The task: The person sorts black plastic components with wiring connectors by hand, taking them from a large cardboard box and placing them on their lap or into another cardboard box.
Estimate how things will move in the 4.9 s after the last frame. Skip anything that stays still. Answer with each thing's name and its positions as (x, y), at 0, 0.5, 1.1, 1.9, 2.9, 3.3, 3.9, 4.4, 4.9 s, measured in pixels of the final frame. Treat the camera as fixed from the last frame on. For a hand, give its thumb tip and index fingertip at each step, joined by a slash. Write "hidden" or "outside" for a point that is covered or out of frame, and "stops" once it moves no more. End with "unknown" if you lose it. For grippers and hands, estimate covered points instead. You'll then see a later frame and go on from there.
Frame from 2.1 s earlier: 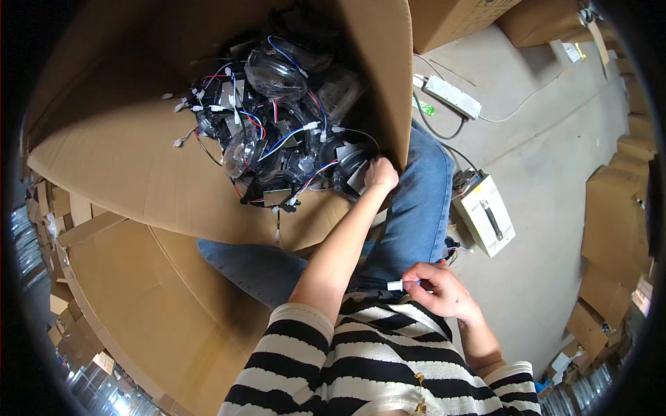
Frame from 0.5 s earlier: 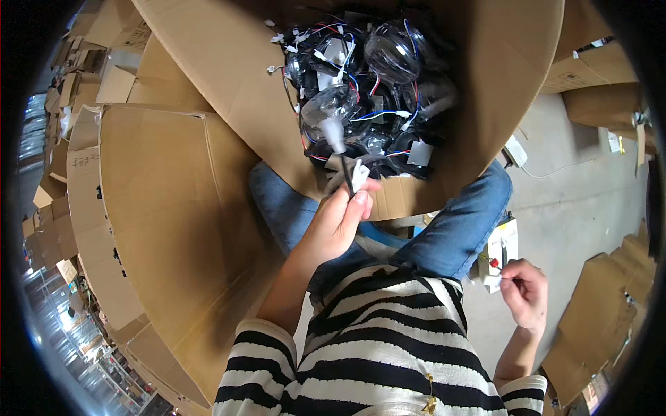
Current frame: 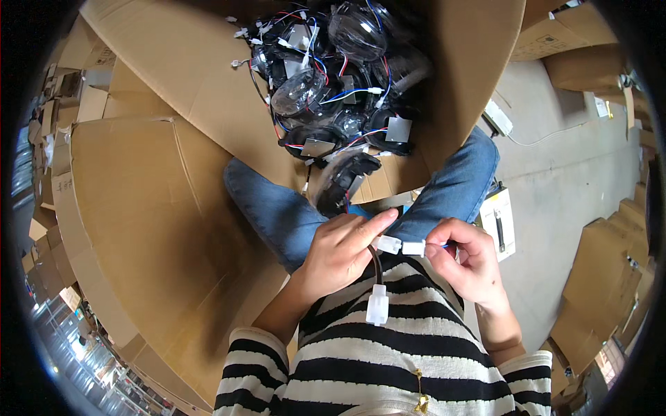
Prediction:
white test plug with lead: (413, 249) (409, 244) (442, 257) (436, 249) (466, 261) (456, 260) (419, 253) (404, 257) (412, 263)
black plastic lamp with wires: (343, 182) (363, 197) (353, 207) (354, 188) hidden hidden hidden hidden hidden
black plastic lamp with wires: (312, 144) (312, 144) (312, 144) (312, 144) (312, 144) (312, 144) (321, 150) (357, 202) (366, 200)
left hand: (368, 243)/(394, 210) (369, 244)/(395, 205) (383, 249)/(400, 235) (376, 244)/(391, 229) unknown
right hand: (429, 253)/(428, 248) (423, 250)/(427, 251) (456, 257)/(455, 254) (452, 255)/(455, 258) (474, 261)/(476, 263) (465, 260)/(466, 260) (431, 254)/(431, 250) (419, 260)/(419, 253) (429, 262)/(432, 256)

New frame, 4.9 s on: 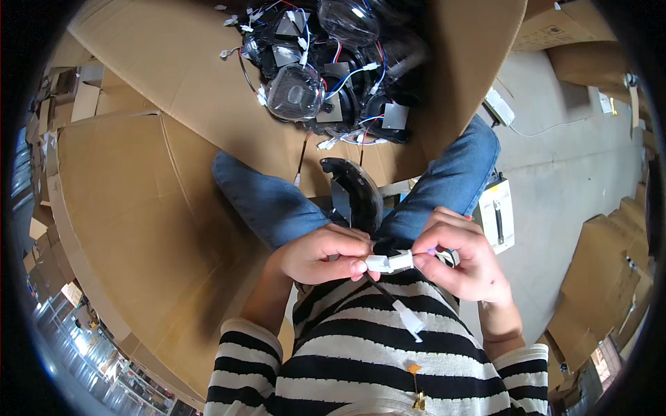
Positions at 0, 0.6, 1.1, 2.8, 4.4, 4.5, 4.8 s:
white test plug with lead: (401, 261) (395, 262) (443, 257) (468, 249) (434, 247) (436, 248) (448, 248)
black plastic lamp with wires: (391, 118) (391, 118) (391, 118) (391, 118) (379, 169) (382, 170) (391, 178)
left hand: (363, 266)/(369, 273) (373, 266)/(374, 272) (359, 237)/(368, 231) unknown
right hand: (420, 261)/(422, 255) (414, 263)/(416, 256) (460, 261)/(457, 259) (480, 254)/(478, 254) (450, 253)/(451, 253) (452, 252)/(453, 253) (464, 254)/(464, 250)

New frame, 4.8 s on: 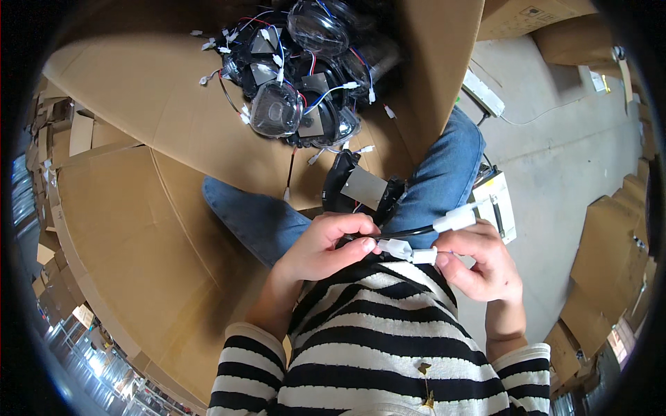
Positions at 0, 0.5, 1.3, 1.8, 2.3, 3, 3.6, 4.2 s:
white test plug with lead: (424, 256) (423, 261) (449, 254) (448, 254) (447, 236) (450, 231) (452, 239) (435, 232)
black plastic lamp with wires: (362, 189) (351, 193) (341, 189) (355, 177) (338, 173) (332, 178) hidden hidden
left hand: (372, 242)/(377, 242) (366, 247)/(367, 249) (360, 233)/(374, 227) (364, 226)/(373, 217) (356, 219)/(365, 211) (335, 222)/(341, 208) unknown
right hand: (441, 262)/(440, 258) (441, 267)/(439, 264) (467, 258)/(465, 260) (464, 259)/(459, 261) (464, 244)/(461, 246) (473, 237)/(470, 242) (465, 243)/(460, 246) (450, 237)/(446, 242)

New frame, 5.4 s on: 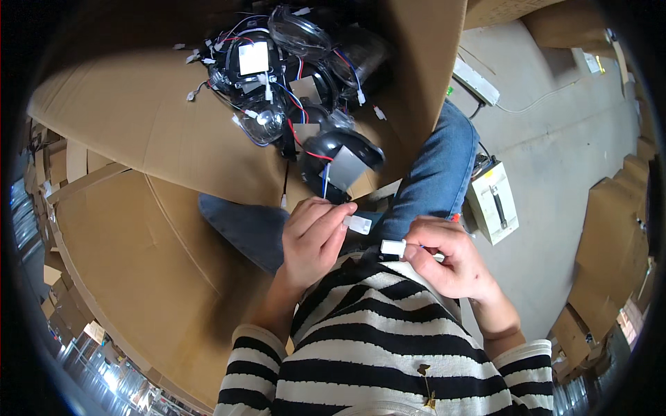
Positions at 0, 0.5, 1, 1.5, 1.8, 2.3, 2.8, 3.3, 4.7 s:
white test plug with lead: (392, 248) (385, 238) (416, 221) (401, 229) (395, 229) (392, 235) (388, 246) (398, 271) (421, 289)
black plastic lamp with wires: (341, 164) (328, 181) (344, 167) (315, 159) stops
black plastic lamp with wires: (253, 57) (253, 57) (253, 57) (253, 57) (246, 60) (255, 177) (257, 203) (250, 266) (344, 259)
left hand: (341, 220)/(349, 206) (343, 231)/(352, 214) (325, 189)/(329, 181) (314, 116)/(309, 120) (321, 125)/(311, 129) (302, 175)/(309, 166) (301, 186)/(312, 179) (323, 241)/(340, 225) (341, 271)/(352, 262)
right hand: (408, 255)/(409, 253) (402, 249)/(405, 248) (427, 232)/(426, 236) (418, 234)/(417, 241) (413, 233)/(412, 239) (411, 237)/(408, 243) (407, 248)/(406, 252) (415, 272)/(415, 273) (441, 289)/(440, 291)

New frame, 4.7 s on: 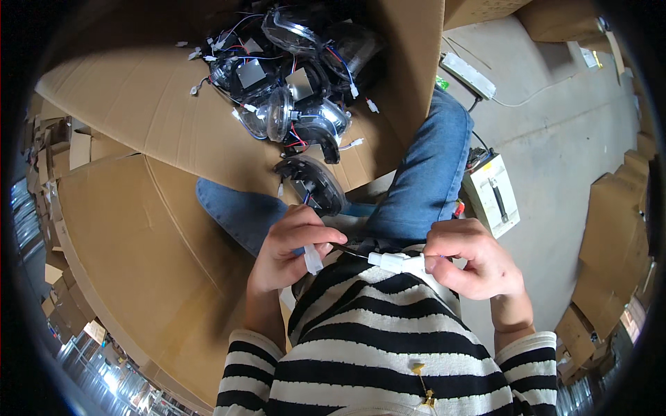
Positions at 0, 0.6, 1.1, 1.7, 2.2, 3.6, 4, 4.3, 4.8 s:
white test plug with lead: (414, 264) (439, 234) (437, 244) (425, 255) (402, 239) (410, 248) (394, 262) (403, 243) (369, 178)
black plastic lamp with wires: (312, 184) (308, 177) (65, 335) hidden hidden hidden hidden hidden hidden
black plastic lamp with wires: (279, 114) (279, 114) (279, 114) (279, 114) (279, 114) (325, 195) (334, 197) (340, 189) (338, 191)
left hand: (331, 248)/(342, 238) (304, 242)/(312, 226) unknown
right hand: (436, 264)/(434, 266) (452, 236)/(452, 244) (452, 247)/(450, 250) (441, 257)/(441, 260) (417, 242)/(417, 244) (429, 249)/(429, 250) (417, 267)/(418, 265) (426, 246)/(426, 247) (378, 183)/(370, 194)

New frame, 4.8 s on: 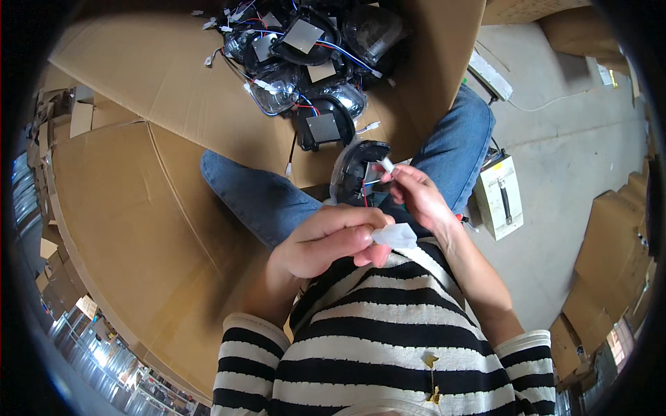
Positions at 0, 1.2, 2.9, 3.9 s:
white test plug with lead: (386, 164) hidden (478, 220) (462, 146)
black plastic lamp with wires: (359, 175) (381, 169) (55, 295) hidden
left hand: (362, 233)/(391, 235) (402, 223)/(409, 213) unknown
right hand: (395, 170)/(386, 181) (389, 248)/(393, 246) (486, 224)/(482, 236) (471, 148)/(471, 142)

